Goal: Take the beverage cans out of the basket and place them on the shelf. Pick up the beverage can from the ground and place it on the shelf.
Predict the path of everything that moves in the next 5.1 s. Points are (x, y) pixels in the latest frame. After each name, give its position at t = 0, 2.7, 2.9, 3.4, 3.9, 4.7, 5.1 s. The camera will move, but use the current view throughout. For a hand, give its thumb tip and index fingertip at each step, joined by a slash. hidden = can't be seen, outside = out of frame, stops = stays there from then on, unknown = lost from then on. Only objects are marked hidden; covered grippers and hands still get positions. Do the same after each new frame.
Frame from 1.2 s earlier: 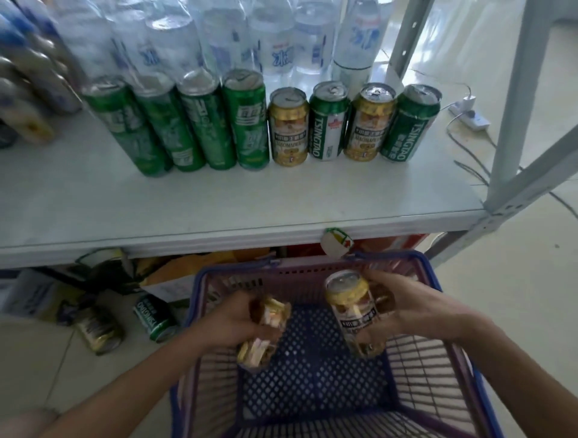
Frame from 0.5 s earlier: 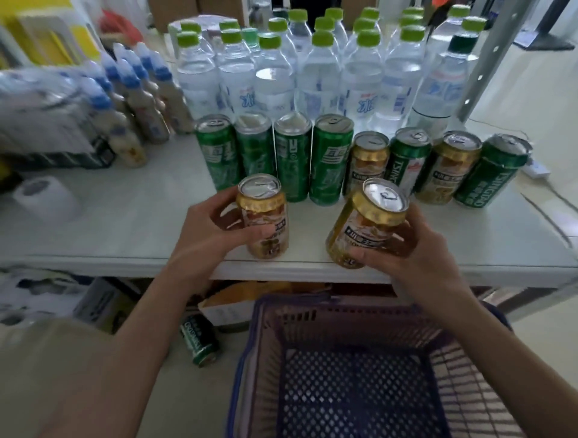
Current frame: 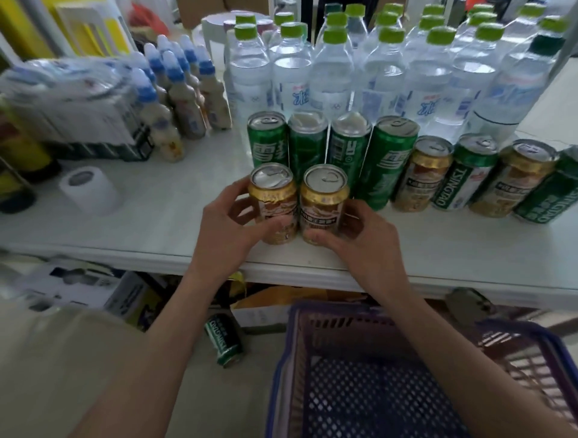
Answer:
gold beer can: (274, 204) (237, 193) (242, 193) (262, 190) (266, 189) stops
gold beer can: (322, 204) (312, 193) stops
left hand: (287, 218)/(261, 176) (264, 221)/(244, 188) (274, 220)/(252, 190) (301, 220)/(272, 173) (312, 219)/(255, 160) (328, 205)/(268, 139) (347, 312)/(326, 309)
right hand: (307, 231)/(331, 199) (553, 189)/outside (515, 202)/(539, 145) (507, 196)/(534, 143) (466, 194)/(503, 138) (457, 204)/(490, 154) (340, 293)/(337, 285)

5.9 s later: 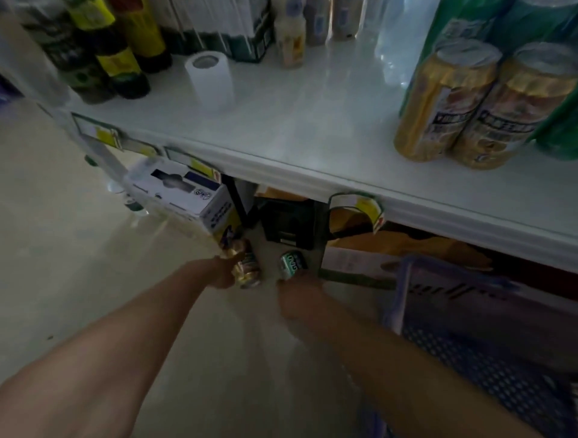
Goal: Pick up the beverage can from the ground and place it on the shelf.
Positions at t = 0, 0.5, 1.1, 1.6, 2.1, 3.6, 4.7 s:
gold beer can: (244, 264) (252, 257) (254, 277) (254, 280) (457, 317) outside outside
green and white Tsingtao can: (293, 268) (296, 279) (300, 282) (319, 275) (549, 277) outside outside
left hand: (230, 276)/(238, 248) (266, 261)/(229, 256) (263, 269)/(244, 269) (267, 286)/(252, 272) (404, 324)/(373, 253) outside outside/(561, 196)
right hand: (288, 296)/(286, 282) (295, 280)/(304, 252) (294, 286)/(312, 258) (318, 296)/(332, 249) (511, 315)/outside outside outside

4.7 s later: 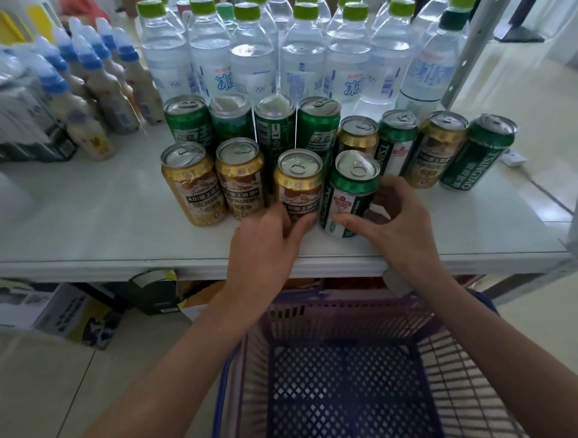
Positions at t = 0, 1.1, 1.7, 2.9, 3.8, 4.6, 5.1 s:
gold beer can: (299, 187) (284, 186) stops
green and white Tsingtao can: (349, 194) (331, 185) stops
left hand: (314, 212)/(286, 234) (299, 215)/(269, 231) (207, 225)/(150, 234) (232, 211)/(193, 168) (220, 191)/(178, 148) (216, 148)/(171, 103) (291, 121)/(264, 94)
right hand: (336, 215)/(365, 186) (331, 219)/(343, 181) (418, 156)/(427, 131) (453, 165)/(456, 98) (431, 160)/(425, 115) (346, 122)/(335, 123) (350, 129)/(341, 115)

